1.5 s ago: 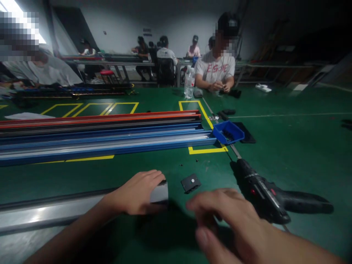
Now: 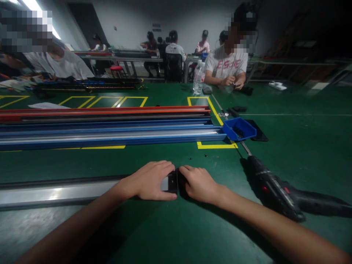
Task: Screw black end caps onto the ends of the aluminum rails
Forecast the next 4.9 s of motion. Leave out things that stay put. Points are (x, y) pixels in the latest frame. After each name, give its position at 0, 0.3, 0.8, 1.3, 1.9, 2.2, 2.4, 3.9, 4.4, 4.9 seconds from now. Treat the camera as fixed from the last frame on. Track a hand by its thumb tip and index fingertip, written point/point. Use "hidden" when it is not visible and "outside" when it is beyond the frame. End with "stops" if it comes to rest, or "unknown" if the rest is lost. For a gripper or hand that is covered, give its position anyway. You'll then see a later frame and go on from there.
black end cap: (175, 181) (174, 182) (173, 176) stops
black cordless drill: (283, 194) (283, 194) (283, 194) (283, 194) (283, 194) (283, 194) (283, 194) (252, 171) (224, 171) (224, 169)
small black screw: (190, 158) (190, 158) (190, 158) (190, 158) (190, 158) (190, 158) hidden (160, 156) (160, 158) (164, 162)
left hand: (177, 197)/(172, 179) (176, 196)/(173, 180) (176, 189)/(174, 173) (178, 187)/(175, 170) (180, 185)/(175, 171) (185, 165)/(179, 159) (193, 161)/(189, 158) (160, 160)/(158, 158) (157, 160)/(158, 157) (161, 163)/(162, 160)
right hand: (186, 180)/(182, 177) (185, 182)/(181, 178) (183, 182)/(180, 173) (181, 183)/(179, 173) (183, 181)/(180, 173) (225, 183)/(211, 168) (289, 188)/(270, 170) (244, 189)/(225, 176) (227, 177)/(216, 184) (227, 179)/(215, 186)

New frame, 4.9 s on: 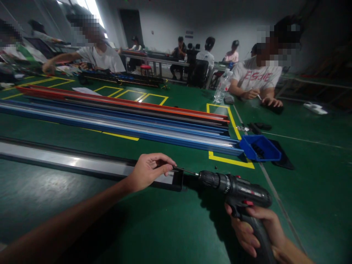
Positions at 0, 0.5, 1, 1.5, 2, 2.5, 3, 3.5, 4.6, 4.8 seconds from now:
black cordless drill: (245, 195) (247, 199) (250, 205) (255, 203) (271, 190) (267, 199) (263, 202) (262, 203) stops
left hand: (173, 168)/(174, 165) (170, 171)/(171, 166) (170, 171)/(171, 167) (176, 182)/(176, 152) (180, 195)/(189, 161) (180, 193)/(189, 167) (180, 193)/(188, 171) (180, 192)/(188, 172) (182, 194)/(184, 178) (183, 193)/(184, 178)
right hand: (247, 208)/(230, 212) (248, 214)/(232, 217) (255, 230)/(231, 225) (262, 230)/(244, 223) (274, 214)/(255, 207) (273, 227)/(253, 221) (273, 235)/(253, 227) (273, 235)/(253, 228) (263, 229)/(252, 232) (264, 229)/(253, 232)

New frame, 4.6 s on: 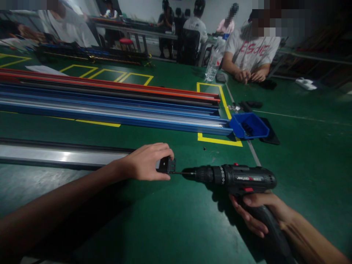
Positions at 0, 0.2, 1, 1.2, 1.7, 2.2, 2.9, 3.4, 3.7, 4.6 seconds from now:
left hand: (168, 177)/(171, 162) (169, 177)/(171, 162) (169, 176)/(171, 162) (169, 176)/(171, 162) (173, 161)/(172, 162) stops

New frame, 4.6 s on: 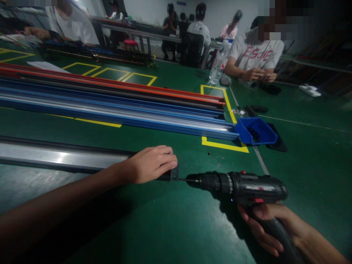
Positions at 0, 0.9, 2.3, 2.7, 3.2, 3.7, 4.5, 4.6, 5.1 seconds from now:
right hand: (256, 214)/(246, 218) (256, 213)/(243, 215) (256, 213)/(246, 218) (257, 213)/(242, 215) (255, 210)/(247, 224) (256, 211)/(252, 226) (254, 210)/(251, 222) (255, 210)/(250, 221) (254, 210)/(248, 219)

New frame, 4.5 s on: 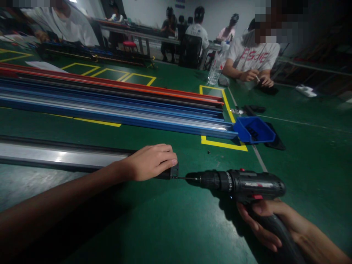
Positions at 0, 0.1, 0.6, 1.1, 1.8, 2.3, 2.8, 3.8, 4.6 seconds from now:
right hand: (254, 207)/(250, 219) (254, 208)/(250, 219) (254, 207)/(248, 217) (254, 207)/(248, 217) (253, 207)/(243, 214) stops

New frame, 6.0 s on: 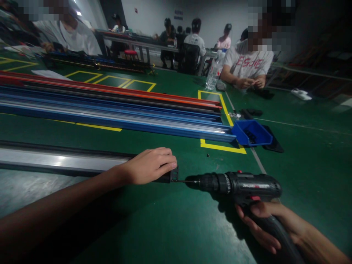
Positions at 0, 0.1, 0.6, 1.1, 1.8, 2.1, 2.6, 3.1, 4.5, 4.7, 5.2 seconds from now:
right hand: (254, 210)/(241, 215) (254, 209)/(241, 214) (254, 210)/(240, 214) (254, 210)/(241, 215) (254, 210)/(235, 212) (253, 210)/(242, 220) (254, 211)/(248, 223) (254, 210)/(245, 219) (254, 210)/(241, 215) stops

